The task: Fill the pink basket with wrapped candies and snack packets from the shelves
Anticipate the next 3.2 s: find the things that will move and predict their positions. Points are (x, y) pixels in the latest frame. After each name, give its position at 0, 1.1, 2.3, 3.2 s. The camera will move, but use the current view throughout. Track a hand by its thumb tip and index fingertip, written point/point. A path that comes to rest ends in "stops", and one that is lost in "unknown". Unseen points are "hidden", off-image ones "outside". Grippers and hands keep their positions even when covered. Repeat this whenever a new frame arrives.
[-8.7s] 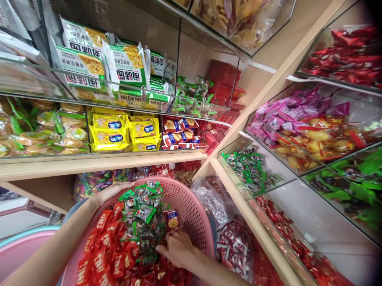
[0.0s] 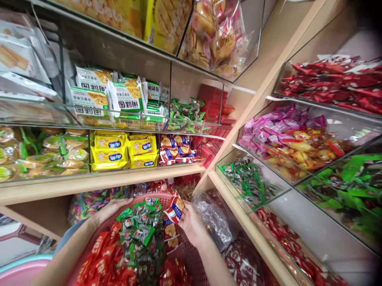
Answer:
pink perforated plastic basket: (140, 248) (141, 256) (146, 245) (148, 237)
red, white and blue biscuit packet: (175, 209) (173, 225) (169, 226) (167, 226)
right hand: (185, 203)/(182, 203) (175, 234)/(178, 235) (169, 232)/(171, 236) (169, 142)/(176, 148)

